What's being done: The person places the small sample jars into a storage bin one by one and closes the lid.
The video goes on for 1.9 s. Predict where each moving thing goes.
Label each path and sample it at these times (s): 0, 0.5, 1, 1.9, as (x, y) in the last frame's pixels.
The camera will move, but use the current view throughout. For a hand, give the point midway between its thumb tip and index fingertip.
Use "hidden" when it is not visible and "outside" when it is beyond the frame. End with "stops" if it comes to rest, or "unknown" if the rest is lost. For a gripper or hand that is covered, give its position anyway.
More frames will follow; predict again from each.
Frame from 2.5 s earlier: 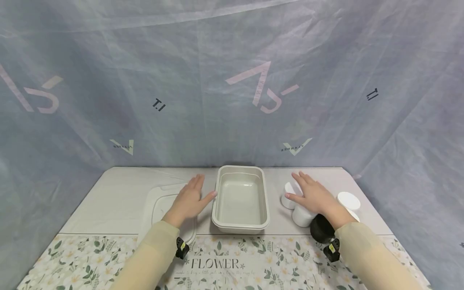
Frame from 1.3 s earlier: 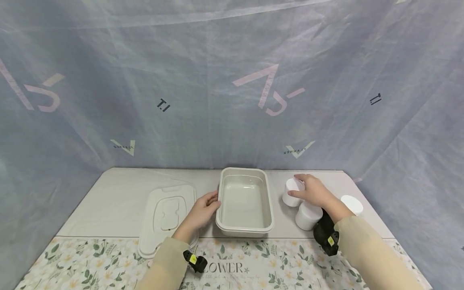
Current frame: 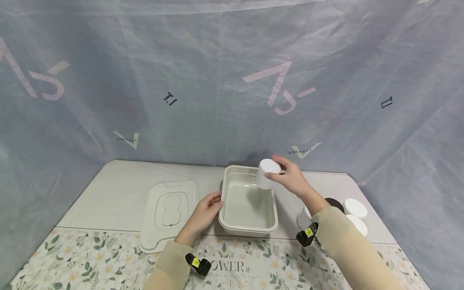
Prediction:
small white jar: (268, 173) (248, 181) (241, 182) (237, 183)
right hand: (270, 166) (250, 175) (241, 178) (241, 179)

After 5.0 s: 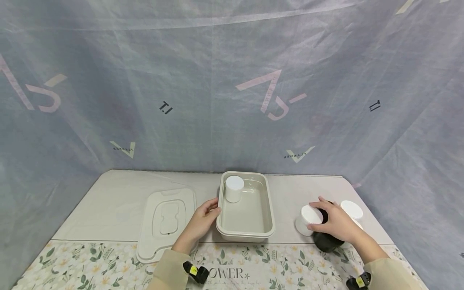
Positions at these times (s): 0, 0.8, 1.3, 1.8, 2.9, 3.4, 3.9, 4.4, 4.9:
small white jar: (308, 220) (298, 209) (290, 198) (281, 190) (261, 182) (258, 185) (255, 188) (253, 191) (253, 192)
right hand: (310, 215) (303, 202) (294, 191) (284, 182) (263, 176) (259, 179) (256, 184) (253, 186) (254, 188)

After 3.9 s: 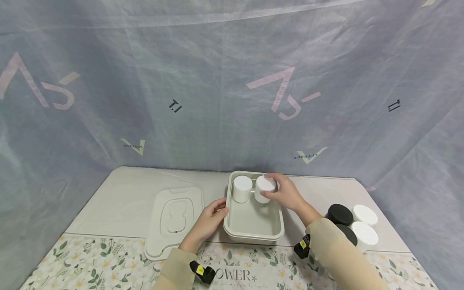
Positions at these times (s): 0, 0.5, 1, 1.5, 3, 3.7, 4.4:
right hand: (265, 184) (262, 187) (262, 189) (271, 190) (330, 203) stops

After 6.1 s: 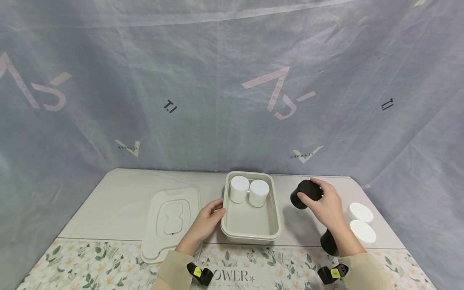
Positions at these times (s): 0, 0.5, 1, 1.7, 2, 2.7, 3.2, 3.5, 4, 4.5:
small black jar: (306, 194) (290, 191) (269, 193) (246, 200) (245, 201) (241, 207) stops
right hand: (308, 186) (291, 181) (269, 184) (244, 194) (242, 194) (238, 204) (238, 207) (239, 205) (243, 203) (258, 207)

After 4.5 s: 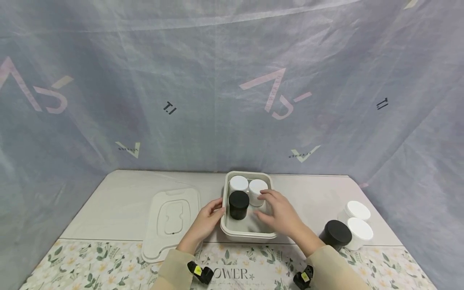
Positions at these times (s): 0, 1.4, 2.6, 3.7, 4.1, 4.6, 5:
small black jar: (336, 235) (336, 235) (334, 234) (312, 206) (300, 199) (282, 194) (270, 196)
right hand: (257, 206) (321, 216) (329, 227) (309, 197) (299, 191) (280, 187) (268, 190)

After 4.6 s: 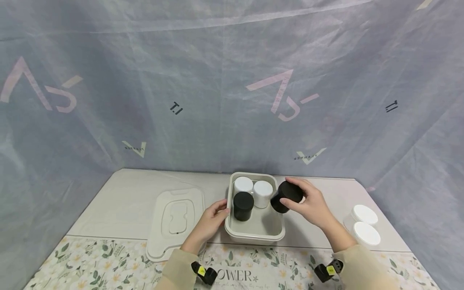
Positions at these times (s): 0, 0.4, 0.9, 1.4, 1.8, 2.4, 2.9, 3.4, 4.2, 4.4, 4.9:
small black jar: (287, 197) (275, 198) (270, 203) (267, 205) (266, 207) (264, 210) stops
right hand: (285, 189) (273, 192) (266, 197) (263, 199) (261, 203) (264, 207) (280, 208) (300, 211) (334, 206) (343, 205) (360, 207)

